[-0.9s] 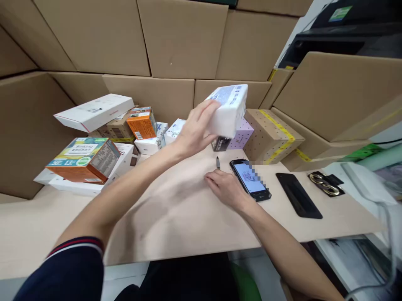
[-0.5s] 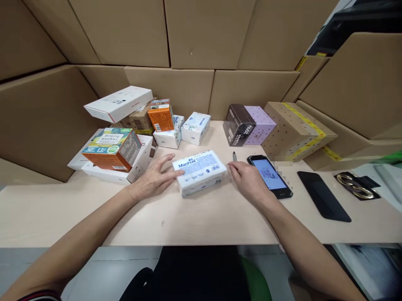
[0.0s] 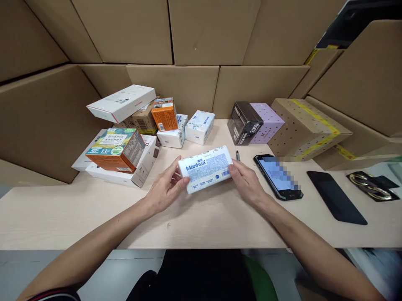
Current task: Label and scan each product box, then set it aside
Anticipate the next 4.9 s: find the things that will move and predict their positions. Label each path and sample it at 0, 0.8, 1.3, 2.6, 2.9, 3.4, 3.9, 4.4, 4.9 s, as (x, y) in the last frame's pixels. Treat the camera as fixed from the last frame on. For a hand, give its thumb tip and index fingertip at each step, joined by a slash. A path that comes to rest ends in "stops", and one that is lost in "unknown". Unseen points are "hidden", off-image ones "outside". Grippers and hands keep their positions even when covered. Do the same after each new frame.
white Manhua tissue pack: (205, 169) (204, 170) (207, 170) (208, 177) (211, 178) (212, 179) (216, 185) stops
black and clear pen: (238, 157) (238, 157) (238, 157) (238, 157) (238, 157) (241, 159) (282, 158) (244, 167) (246, 167)
left hand: (188, 177)/(184, 157) (179, 167)/(181, 158) (190, 176)/(184, 156) unknown
right hand: (229, 165)/(219, 163) (226, 166)/(222, 167) (230, 171)/(223, 160) (236, 165)/(229, 163) (232, 173)/(229, 159) (244, 161)/(237, 159) (279, 144)/(282, 147) (221, 160)/(225, 163) (222, 164)/(223, 170)

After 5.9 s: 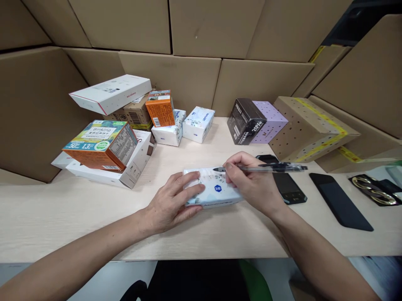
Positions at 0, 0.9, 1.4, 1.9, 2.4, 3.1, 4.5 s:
white Manhua tissue pack: (212, 186) (182, 163) (181, 158) (192, 156) (192, 149) stops
black and clear pen: (261, 169) (238, 170) (228, 168) stops
rugged black handheld scanner phone: (284, 181) (284, 181) (284, 181) (275, 177) (222, 183) (186, 189) (193, 181)
left hand: (198, 206)/(203, 188) (181, 183)/(178, 166) (177, 178)/(178, 162) (180, 168)/(179, 152) (179, 188)/(195, 164) (174, 170)/(202, 170) (176, 169)/(200, 173)
right hand: (225, 162)/(228, 171) (243, 167)/(236, 168) (263, 161)/(273, 156) (262, 176)/(281, 157) (205, 190)/(230, 139) (199, 194)/(207, 160) (213, 178)/(205, 164)

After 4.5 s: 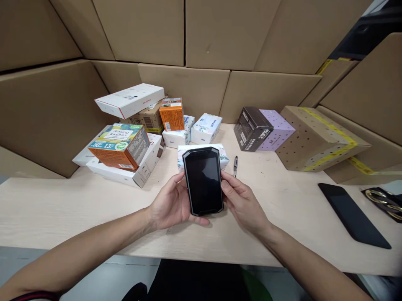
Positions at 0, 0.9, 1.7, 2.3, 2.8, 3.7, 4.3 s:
white Manhua tissue pack: (202, 152) (202, 152) (202, 152) (203, 163) (166, 149) (164, 154) (164, 154)
rugged black handheld scanner phone: (203, 181) (207, 181) (232, 184) (288, 193) (306, 191) stops
dark brown printed box: (252, 129) (252, 129) (252, 129) (252, 129) (252, 129) (242, 124) (229, 167)
left hand: (186, 171)/(208, 176) (186, 172)/(210, 172) (202, 219)/(212, 179) (190, 174)/(192, 155) (174, 167)/(165, 151) (192, 188)/(200, 177) (195, 187)/(192, 157)
right hand: (220, 181)/(213, 167) (202, 203)/(212, 166) (220, 202)/(237, 159) (279, 200)/(294, 174) (280, 177)/(289, 162) (268, 135)/(272, 118) (253, 171)/(248, 147)

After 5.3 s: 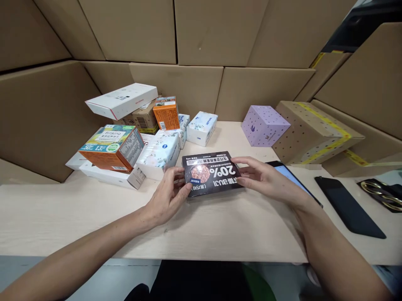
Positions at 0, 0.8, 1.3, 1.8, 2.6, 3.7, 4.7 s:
black and clear pen: (248, 181) (248, 181) (248, 181) (248, 181) hidden (271, 157) (256, 158)
dark brown printed box: (212, 173) (210, 166) (213, 167) (213, 167) (215, 174) (224, 184) (226, 187)
left hand: (189, 185)/(186, 173) (188, 187)/(175, 156) (184, 185)/(183, 163) (184, 185)/(192, 175) (187, 188)/(185, 164) (202, 210)/(211, 200) (202, 215)/(213, 206)
right hand: (236, 178)/(228, 162) (241, 167)/(243, 142) (242, 167)/(238, 147) (243, 166)/(243, 160) unknown

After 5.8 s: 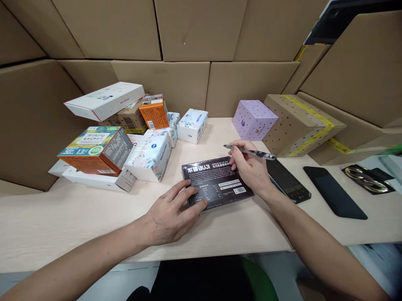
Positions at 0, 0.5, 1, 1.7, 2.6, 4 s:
black and clear pen: (250, 152) (236, 165) (235, 168) stops
rugged black handheld scanner phone: (286, 179) (286, 179) (280, 179) (272, 180) (183, 185) (193, 182)
dark brown printed box: (217, 182) (206, 174) (205, 174) (204, 175) (179, 169) (179, 169)
left hand: (194, 212)/(204, 202) (185, 201)/(194, 189) (185, 200)/(194, 188) (193, 200)/(198, 189) (178, 159)/(196, 159) (180, 164)/(194, 161)
right hand: (232, 147)/(229, 148) (240, 167)/(227, 160) (260, 177)/(268, 153) (258, 171)/(265, 142) (212, 162)/(213, 146) (212, 168)/(207, 156)

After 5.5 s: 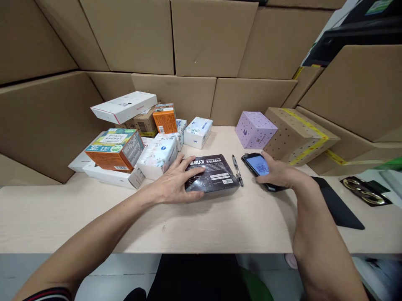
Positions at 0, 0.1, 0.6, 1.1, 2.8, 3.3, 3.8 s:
dark brown printed box: (210, 175) (210, 176) (223, 167) (200, 114) (193, 119) stops
purple patterned box: (256, 130) (256, 130) (256, 130) (256, 130) (215, 169) (212, 164) (208, 160)
left hand: (202, 196)/(206, 170) (200, 201)/(206, 170) (218, 193)/(217, 164) (218, 127)/(205, 113) unknown
right hand: (256, 178)/(261, 155) (259, 179)/(262, 159) (264, 156)/(268, 150) (259, 142)/(268, 135) (241, 159)/(227, 157) (232, 162)/(227, 150) (231, 159)/(224, 156)

